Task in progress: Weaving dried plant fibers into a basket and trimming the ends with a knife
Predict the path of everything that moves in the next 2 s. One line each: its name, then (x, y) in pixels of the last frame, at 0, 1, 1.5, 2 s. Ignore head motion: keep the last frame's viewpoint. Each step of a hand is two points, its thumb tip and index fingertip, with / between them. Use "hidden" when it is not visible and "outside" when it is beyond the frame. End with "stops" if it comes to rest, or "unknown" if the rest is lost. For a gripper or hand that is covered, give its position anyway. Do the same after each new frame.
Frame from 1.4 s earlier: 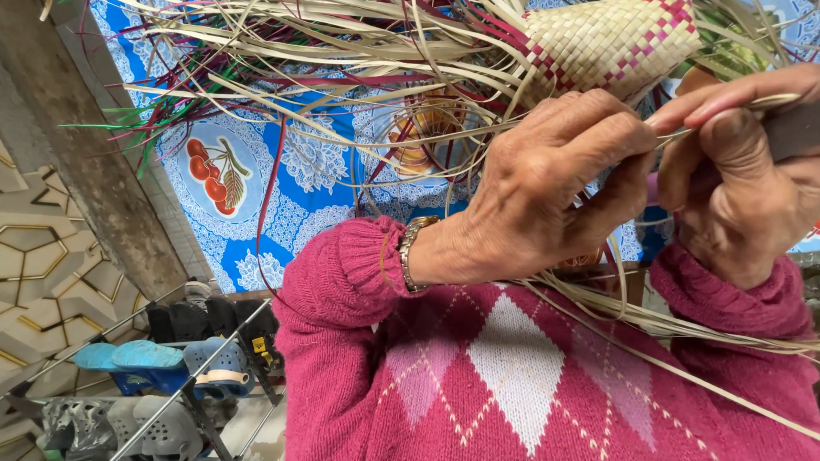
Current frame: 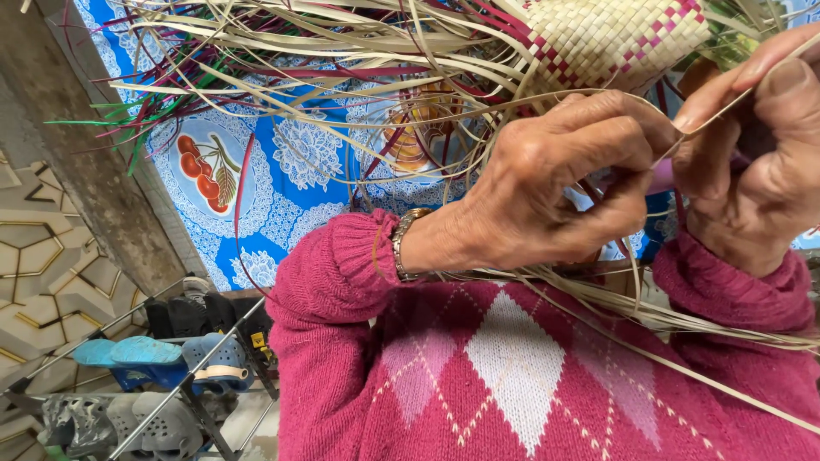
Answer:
thin pale fiber strip: (679, 137) (681, 149) (671, 153) (669, 149)
left hand: (657, 175)/(654, 176) (661, 166)/(660, 148) (652, 178)/(663, 164) (622, 186)/(612, 208)
right hand: (786, 59)/(753, 83) (717, 150)/(706, 148) (718, 153)/(696, 148) (735, 126)/(721, 135)

